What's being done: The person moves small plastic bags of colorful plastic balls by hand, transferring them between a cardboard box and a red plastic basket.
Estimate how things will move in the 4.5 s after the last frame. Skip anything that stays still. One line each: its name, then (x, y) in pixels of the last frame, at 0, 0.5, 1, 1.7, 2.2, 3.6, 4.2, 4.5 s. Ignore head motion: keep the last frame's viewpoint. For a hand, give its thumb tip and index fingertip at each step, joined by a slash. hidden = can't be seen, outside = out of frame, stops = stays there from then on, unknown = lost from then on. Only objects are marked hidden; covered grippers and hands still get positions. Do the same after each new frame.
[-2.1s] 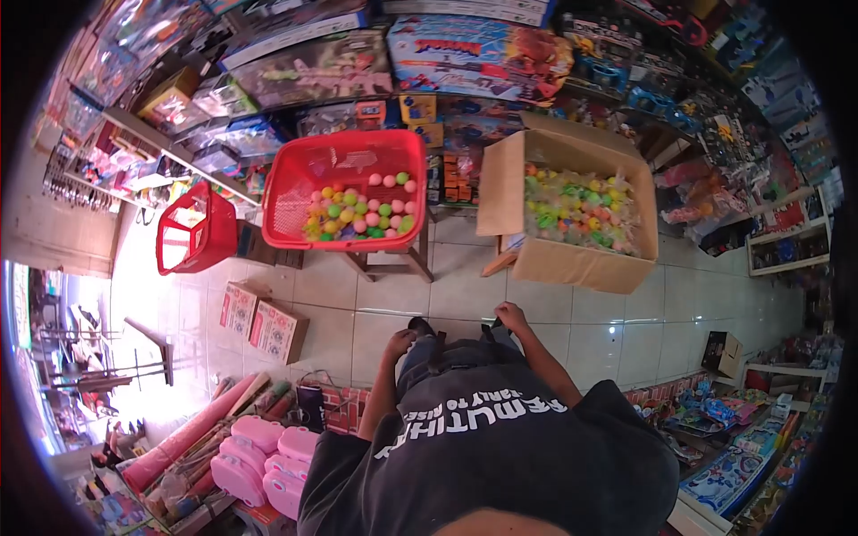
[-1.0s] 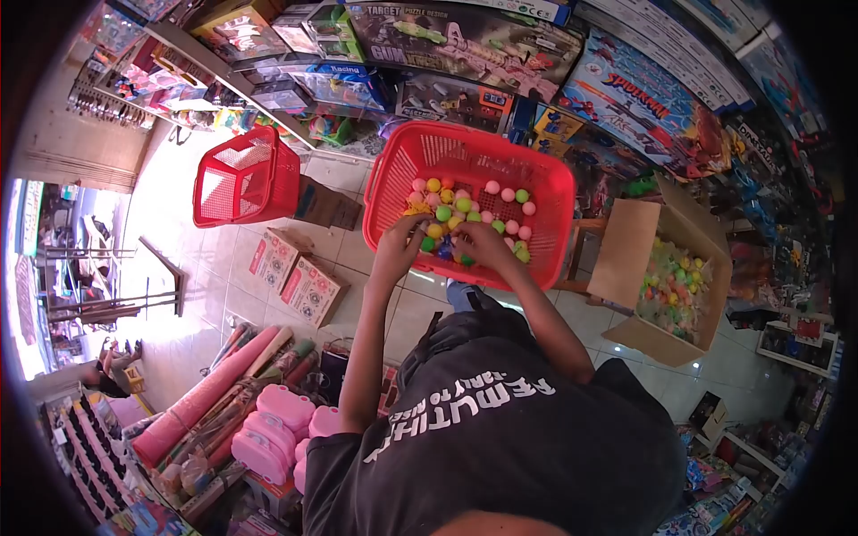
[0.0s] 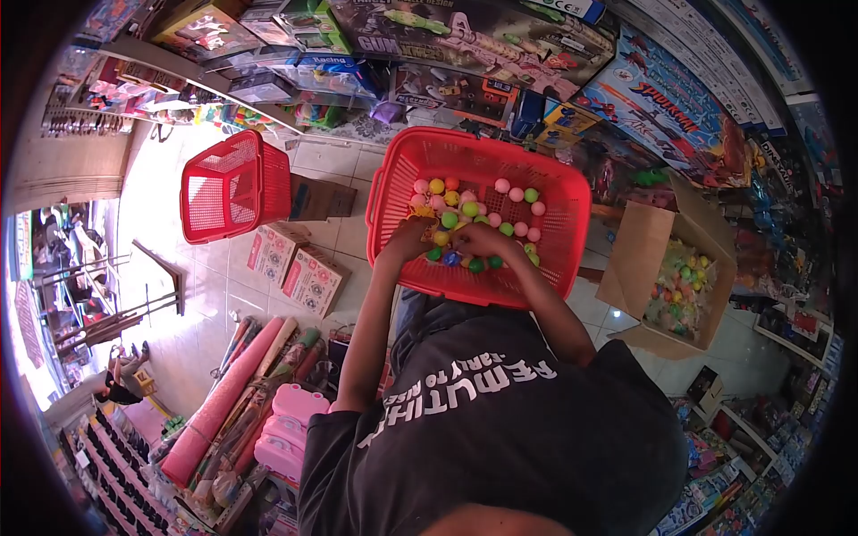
small bag of blue balls: (452, 256) (434, 222) (411, 198) (417, 204) (422, 210) (631, 353) (674, 326) (686, 287)
small bag of yellow balls: hidden hidden hidden (424, 241) (447, 247) (642, 383) (686, 346) (705, 302)
left hand: (433, 246)/(434, 224) (435, 232)/(431, 223) (411, 204)/(402, 197) (416, 213)/(409, 203) (420, 221)/(416, 211) (645, 374)/(633, 369) (690, 341)/(681, 337) (696, 293)/(696, 288)
right hand: (460, 250)/(457, 247) (442, 211)/(436, 209) (434, 258)/(432, 246) (431, 258)/(434, 255) (457, 257)/(461, 253) (645, 399)/(654, 387) (689, 357)/(695, 351) (708, 315)/(712, 312)

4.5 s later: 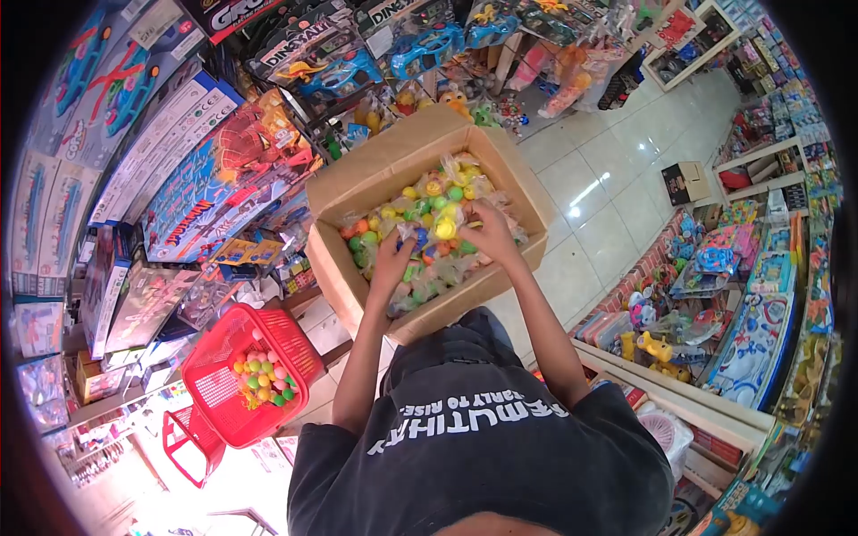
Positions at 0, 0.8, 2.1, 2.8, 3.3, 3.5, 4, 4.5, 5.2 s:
small bag of blue balls: (416, 237) (430, 196) (425, 200) (451, 261) (448, 275) (455, 276) (449, 278) stops
small bag of yellow balls: (446, 222) (433, 176) stops
left hand: (416, 237)/(419, 228) (428, 194)/(420, 173) (426, 200)/(420, 183) (450, 271)/(447, 257) (450, 291)/(451, 273) (450, 292)/(451, 275) (447, 295)/(455, 274) (427, 319)/(436, 314) (410, 394)/(408, 391)
right hand: (462, 229)/(465, 219) (443, 196)/(437, 175) (440, 198)/(441, 172) (467, 268)/(462, 257) (467, 276)/(460, 267) (467, 274)/(461, 266) (466, 272)/(462, 264) (488, 299)/(488, 297) (474, 365)/(475, 365)

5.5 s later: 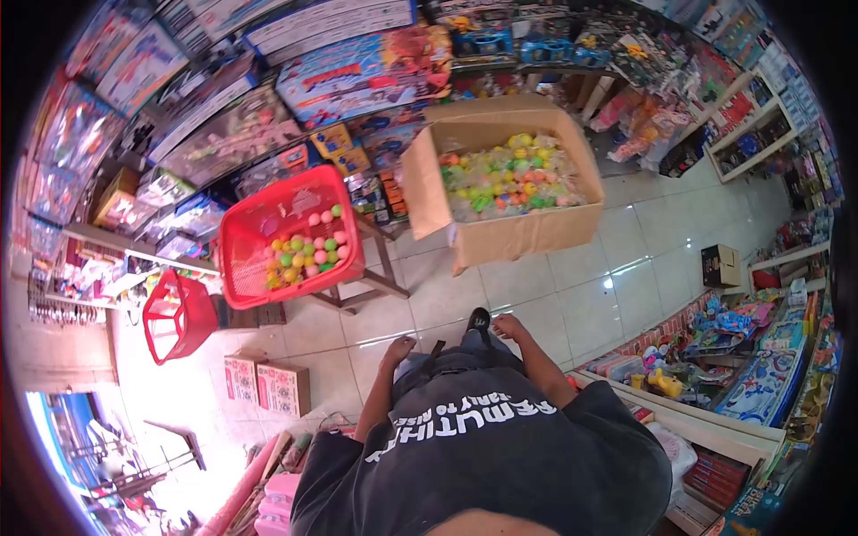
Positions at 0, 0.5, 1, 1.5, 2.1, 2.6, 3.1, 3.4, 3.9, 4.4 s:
small bag of yellow-orange balls: hidden hidden hidden hidden (292, 281) (280, 257) (257, 248) (256, 247) (255, 247) (263, 240)
small bag of pink balls: hidden hidden hidden hidden hidden hidden (275, 247) (280, 248) (283, 239) (284, 223)
left hand: (414, 341)/(413, 344) (348, 367)/(352, 369) (254, 308)/(256, 302) (282, 278)/(283, 276) (285, 281)/(287, 276) (281, 265)/(278, 247) (262, 249)/(266, 250) (259, 250)/(265, 256) (258, 247)/(264, 255) (264, 245)/(268, 244)
right hand: (489, 322)/(490, 324) (391, 332)/(395, 333) (273, 301)/(277, 304) (289, 287)/(280, 272) (291, 283)/(288, 273) (279, 244)/(284, 247) (280, 230)/(288, 234) (297, 253)/(294, 246) (297, 246)/(293, 236) (300, 227)/(302, 219)

